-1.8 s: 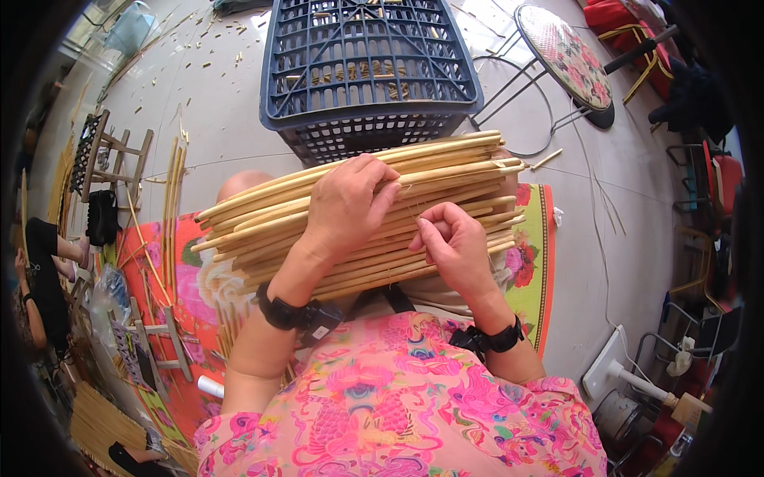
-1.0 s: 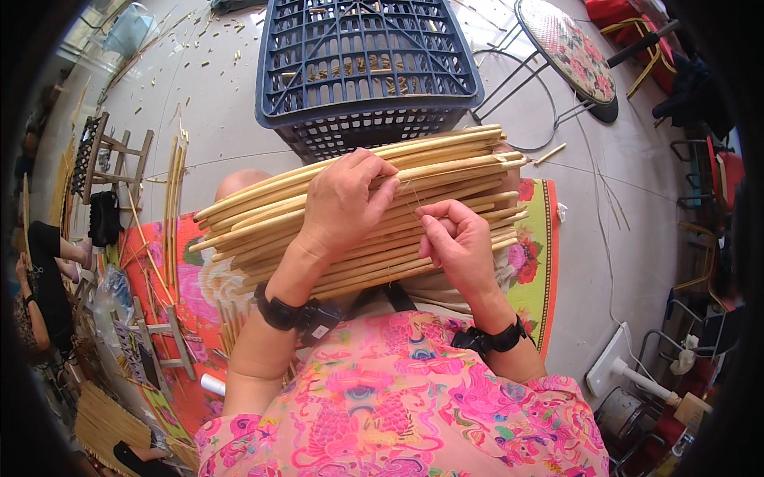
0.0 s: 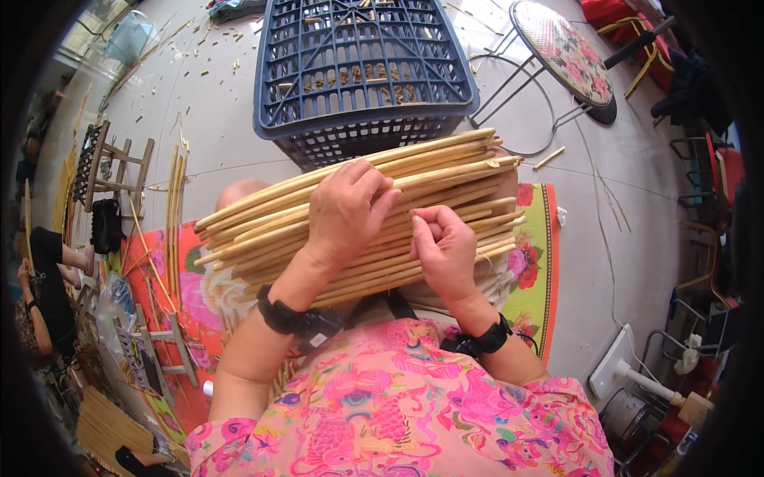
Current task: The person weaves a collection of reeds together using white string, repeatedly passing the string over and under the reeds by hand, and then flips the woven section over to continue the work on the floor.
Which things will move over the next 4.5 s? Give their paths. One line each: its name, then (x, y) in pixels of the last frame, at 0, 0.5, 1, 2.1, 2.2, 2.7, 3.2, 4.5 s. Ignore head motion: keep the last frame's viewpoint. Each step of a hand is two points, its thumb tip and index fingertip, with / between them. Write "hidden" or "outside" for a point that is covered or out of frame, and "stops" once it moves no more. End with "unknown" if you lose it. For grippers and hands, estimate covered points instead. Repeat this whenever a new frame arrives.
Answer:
white string: (408, 207) (405, 199) (417, 214) (407, 203) (407, 202) (406, 198) (412, 205) (396, 197)
right hand: (414, 219)/(411, 220) (411, 204)/(408, 209) (420, 171)/(430, 168) (413, 210)/(419, 210) (412, 209)/(417, 209) (411, 204)/(415, 207) (427, 171)/(440, 172) (397, 175)/(409, 173)

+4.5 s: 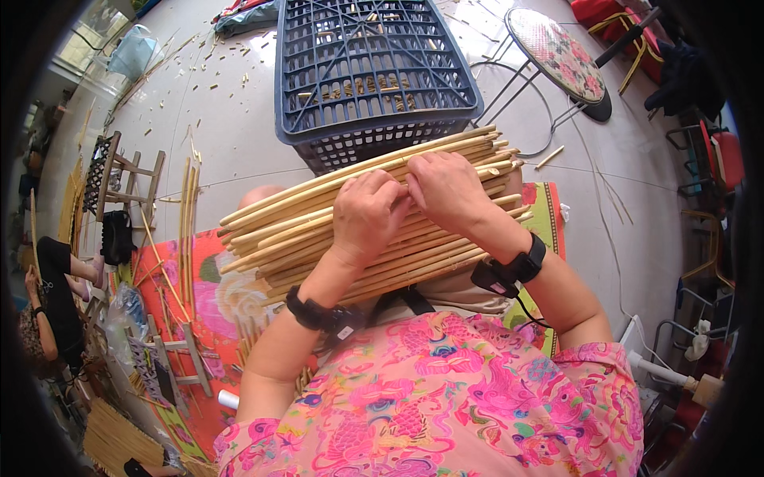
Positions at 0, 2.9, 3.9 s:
woven bundle of reeds: (380, 218) (397, 214) (392, 213)
white string: (411, 198) (445, 242) (414, 169)
left hand: (410, 199)/(403, 194) (405, 164)/(403, 165) (401, 141)/(396, 142)

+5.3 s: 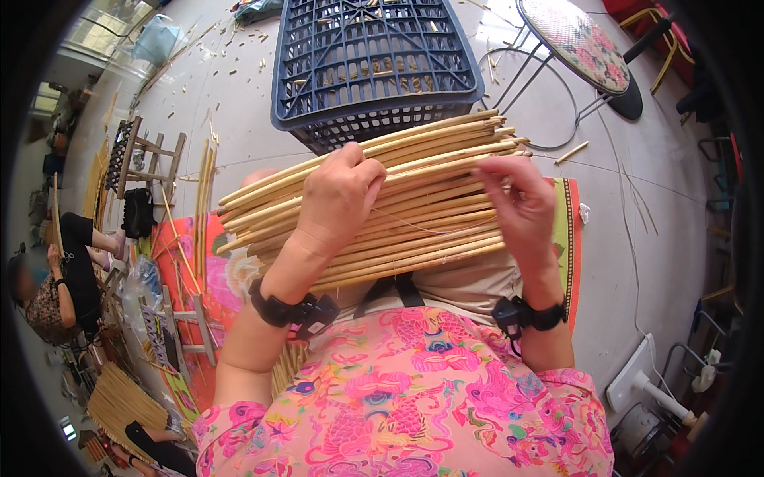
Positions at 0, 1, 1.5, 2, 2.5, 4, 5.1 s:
white string: (427, 229) (490, 196) (431, 206) (458, 236) (464, 231) (418, 230) (418, 197)
left hand: (379, 179)/(378, 174) (380, 158)/(379, 157) (379, 148)/(376, 156) (386, 151)/(380, 155) (401, 176)/(403, 159) (395, 183)/(388, 161) (398, 173)/(396, 165)
right hand: (485, 174)/(485, 160) (409, 182)/(397, 173) (464, 260)/(466, 260) (526, 323)/(525, 324) (541, 311)/(545, 320) (586, 333)/(573, 322) (435, 198)/(434, 197)

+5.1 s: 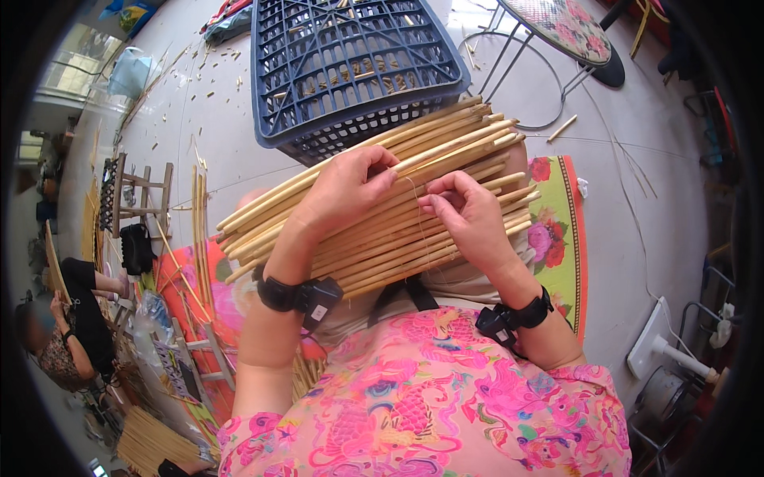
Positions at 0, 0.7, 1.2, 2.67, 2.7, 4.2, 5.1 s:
white string: (417, 197) (411, 195) (410, 193) (405, 178) (404, 178) (419, 227) (414, 189)
right hand: (434, 195)/(433, 195) (424, 199)/(427, 203) (421, 199)/(423, 204) (413, 194)/(416, 195) (415, 195)/(418, 196) (413, 172)/(418, 174) (438, 22)/(432, 36)

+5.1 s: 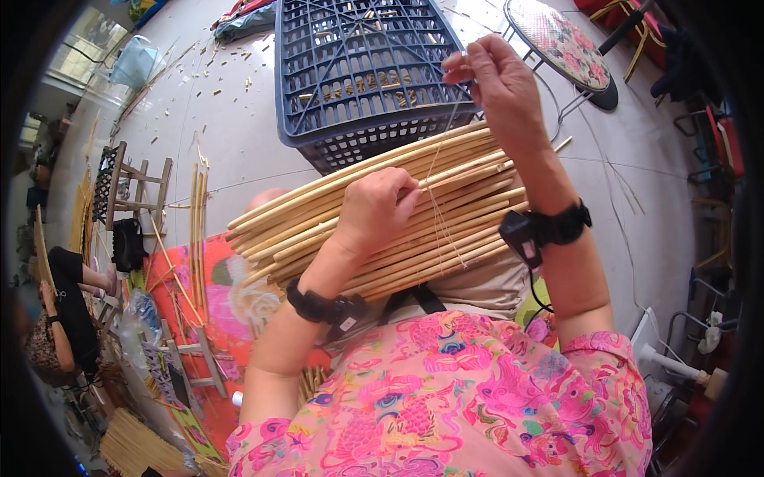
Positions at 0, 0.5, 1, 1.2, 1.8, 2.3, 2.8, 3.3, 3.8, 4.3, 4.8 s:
white string: (434, 197) (530, 199) (483, 214) (471, 225) (433, 196) (431, 188) (443, 200) (454, 211) (459, 214) (455, 227) (456, 231)
left hand: (417, 193)/(411, 189) (412, 192)/(405, 188) (419, 195)/(415, 186) (416, 196)/(418, 184) (416, 194)/(414, 183) (422, 200)/(421, 194) (422, 193)/(421, 186) (408, 182)/(406, 181) (403, 178)/(401, 179) (399, 177)/(399, 176) (398, 178)/(396, 175)

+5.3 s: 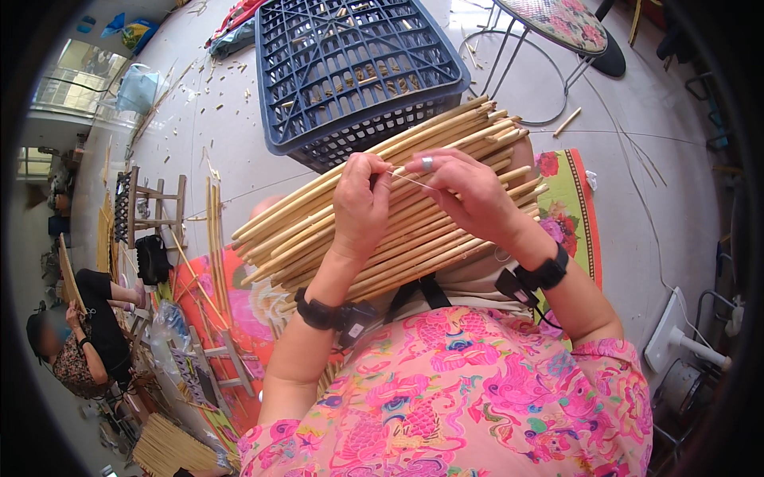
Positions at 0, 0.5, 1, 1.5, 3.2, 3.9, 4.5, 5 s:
white string: (415, 182) (454, 196) (496, 193) (525, 199) (504, 215) (445, 215) (439, 213) (453, 213)
left hand: (389, 170)/(384, 170) (393, 173)/(388, 174) (394, 174)/(386, 173) (410, 179)/(403, 163) (416, 166)/(410, 161) (396, 167)/(399, 162) (390, 163)/(389, 162) (390, 167)/(386, 167)
right hand: (431, 190)/(434, 185) (505, 216)/(513, 219) (610, 207)/(606, 209) (631, 244)/(641, 259) unknown

